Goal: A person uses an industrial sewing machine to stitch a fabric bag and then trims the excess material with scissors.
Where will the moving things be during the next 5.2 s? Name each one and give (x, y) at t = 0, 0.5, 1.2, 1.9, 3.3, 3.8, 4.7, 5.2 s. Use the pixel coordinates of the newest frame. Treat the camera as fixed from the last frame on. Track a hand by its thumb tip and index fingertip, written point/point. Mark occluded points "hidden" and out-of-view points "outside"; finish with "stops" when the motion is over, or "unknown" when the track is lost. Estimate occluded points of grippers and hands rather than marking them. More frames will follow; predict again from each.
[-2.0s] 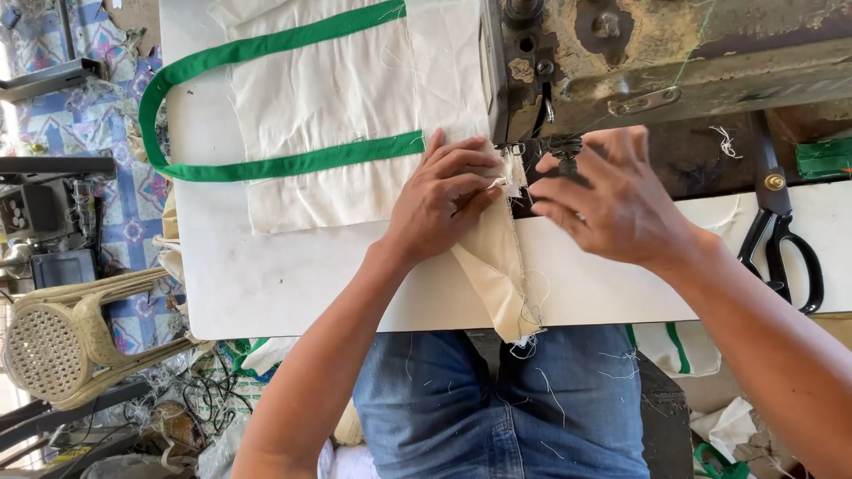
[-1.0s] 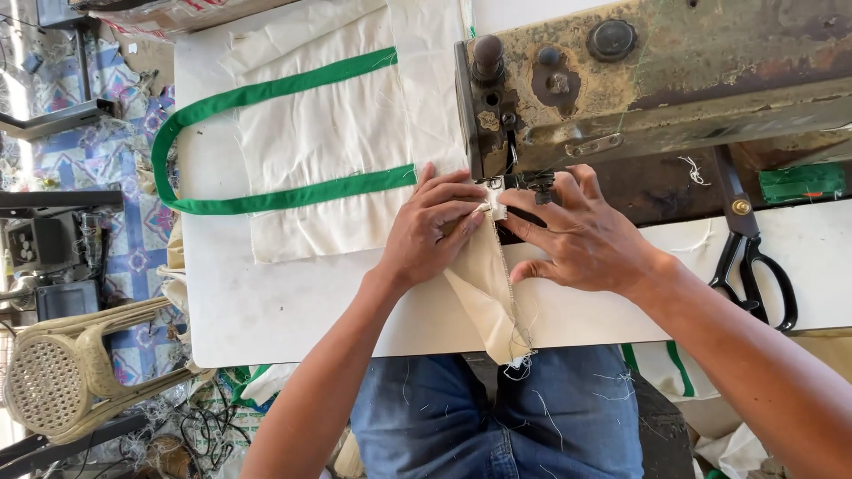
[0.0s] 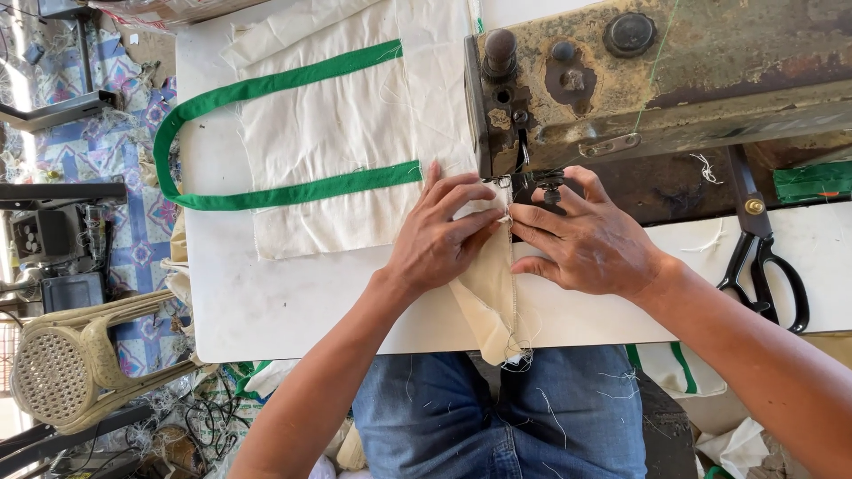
cream fabric bag with green handles: (362, 140) (365, 139) (363, 139) (361, 142) (364, 142) (368, 141) (344, 196) (380, 324)
left hand: (501, 221)/(501, 214) (494, 229)/(500, 217) (485, 240)/(499, 221) (478, 240)/(500, 215) (477, 226)/(494, 197) (474, 222)/(493, 194) (383, 248)/(326, 201) (491, 296)/(462, 247)
right hand: (505, 270)/(513, 225) (508, 272)/(516, 228) (507, 277)/(515, 226) (511, 285)/(510, 224) (602, 286)/(609, 238) unknown

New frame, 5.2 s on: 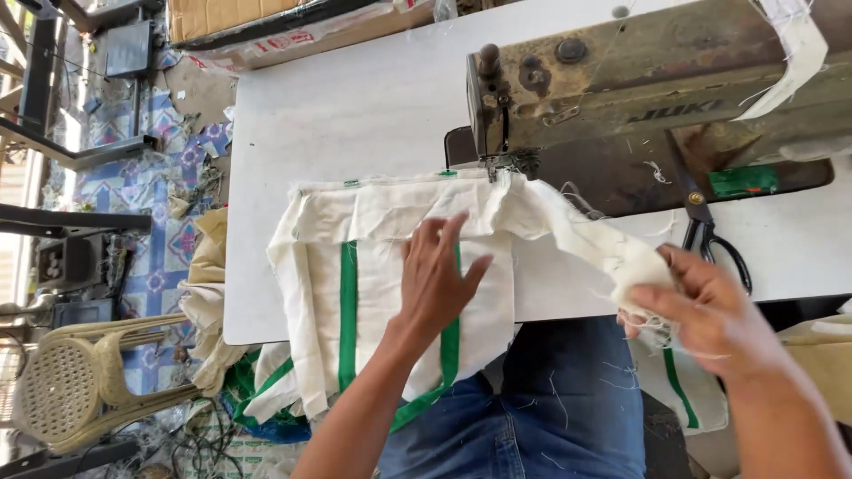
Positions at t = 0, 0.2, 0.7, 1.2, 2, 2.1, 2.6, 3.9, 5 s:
cream fabric bag with green handles: (397, 279) (396, 272) (411, 277) (412, 285) (405, 276) (395, 273) (409, 274) (420, 283) (423, 285)
left hand: (488, 262)/(465, 220) (466, 214)/(467, 209) (437, 188)/(445, 186) (436, 194)/(444, 190) (488, 251)/(456, 226) (486, 241)/(450, 214) (450, 179)/(463, 168) (470, 190)/(472, 181) (465, 200)/(475, 174)
right hand: (641, 295)/(624, 276) (682, 282)/(668, 295) outside (569, 331)/(560, 325) (564, 337)/(566, 336) (547, 352)/(546, 361) (490, 345)/(473, 359) (502, 391)/(518, 401) (496, 391)/(505, 396)

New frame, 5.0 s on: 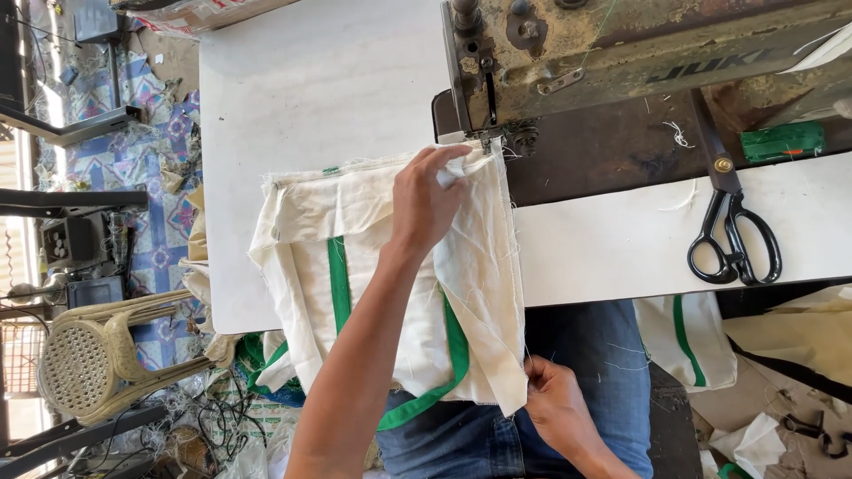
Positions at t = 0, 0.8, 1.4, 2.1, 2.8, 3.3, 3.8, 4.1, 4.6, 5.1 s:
cream fabric bag with green handles: (415, 277) (415, 266) (416, 265) (405, 256) (412, 267) (414, 273) (414, 275) (428, 280) stops
left hand: (457, 181)/(467, 150) (478, 162)/(463, 134) (469, 165)/(458, 133) (467, 151)/(454, 118) (536, 421)/(537, 383) (517, 384)/(523, 391) (497, 390)/(502, 404) (505, 404)/(502, 412) (519, 404)/(520, 415) (517, 404)/(520, 417)
right hand: (497, 383)/(506, 388) (499, 383)/(510, 388) (496, 394)/(507, 394) (508, 376)/(520, 383) (518, 394)/(523, 401) (518, 394)/(518, 415) (523, 406)/(513, 434) (526, 371)/(542, 320) (523, 390)/(523, 367) (531, 403)/(539, 360)

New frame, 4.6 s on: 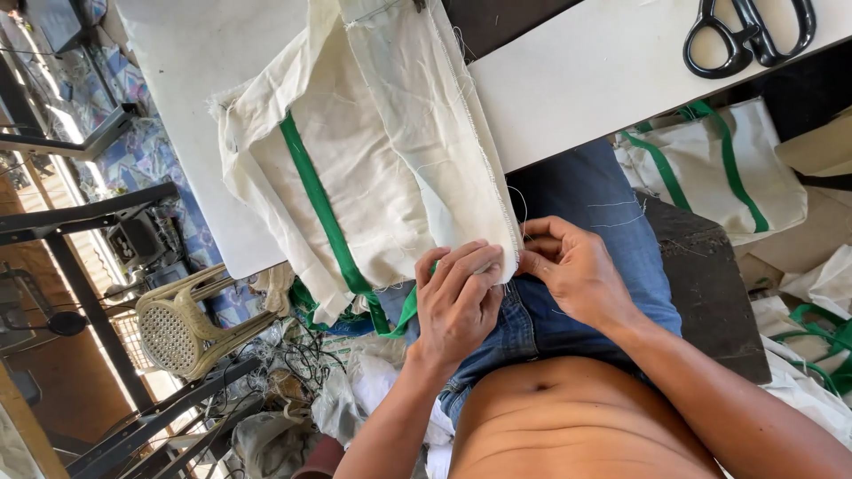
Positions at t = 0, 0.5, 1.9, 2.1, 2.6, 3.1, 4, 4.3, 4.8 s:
cream fabric bag with green handles: (370, 157) (365, 160) (352, 163) (353, 164) (351, 160) (350, 160) (338, 155) (321, 151) (333, 159)
left hand: (493, 266)/(496, 276) (491, 266)/(495, 278) (481, 268)/(481, 269) (477, 267)/(484, 269) (477, 261)/(483, 270) (482, 270)/(487, 266) (433, 267)/(447, 275) (396, 269)/(410, 273) (427, 264)/(442, 273)
right hand: (509, 256)/(509, 235) (513, 264)/(512, 219) (505, 271)/(502, 246) (508, 271)/(508, 247) (509, 272)/(515, 251) (509, 272)/(515, 253) (465, 96)/(473, 97) (462, 87)/(457, 99) (488, 101)/(460, 110)

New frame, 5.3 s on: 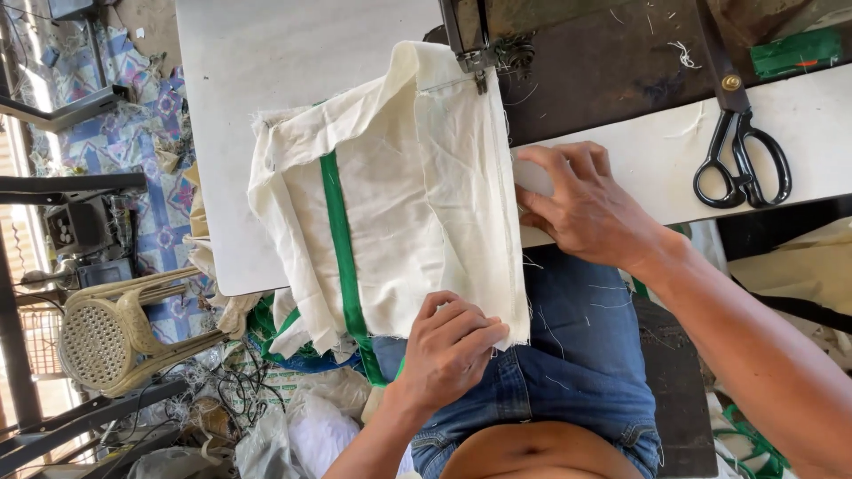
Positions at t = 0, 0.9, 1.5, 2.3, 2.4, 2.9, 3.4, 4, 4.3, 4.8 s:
cream fabric bag with green handles: (393, 206) (391, 210) (396, 194) (396, 199) (393, 198) (388, 199) (381, 187) (377, 169) (372, 157) (365, 122)
left hand: (496, 317)/(500, 334) (495, 314)/(500, 330) (479, 320)/(496, 322) (490, 323)/(504, 325) (489, 323)/(502, 326) (490, 319)/(500, 326) (477, 285)/(488, 284) (459, 201)/(464, 209) (458, 191)/(461, 191) (453, 161)/(458, 156)
right hand: (518, 216)/(513, 192) (517, 245)/(520, 197) (525, 240)/(516, 179) (532, 256)/(520, 182) (532, 256)/(520, 185) (529, 245)/(505, 178) (527, 242)/(511, 179) (526, 251)/(513, 180) (521, 232)/(505, 162) (515, 188)/(497, 125)

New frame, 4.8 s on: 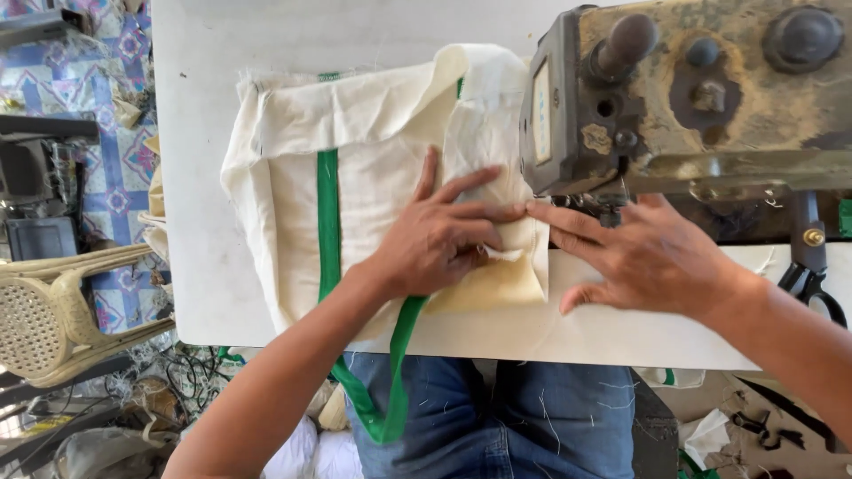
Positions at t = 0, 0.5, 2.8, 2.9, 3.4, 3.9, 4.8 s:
cream fabric bag with green handles: (389, 193) (398, 236) (401, 251) (408, 248) (436, 282) (425, 270) (404, 241)
left hand: (487, 256)/(495, 253) (511, 378)/(509, 401) (501, 372)/(506, 386) (483, 377)/(506, 396) (502, 404)/(505, 423) (510, 402)/(514, 417) (493, 376)/(508, 395)
right hand: (561, 316)/(546, 225) (564, 307)/(548, 222) outside outside (532, 289)/(561, 234) (535, 291)/(562, 246) (539, 295)/(554, 247)

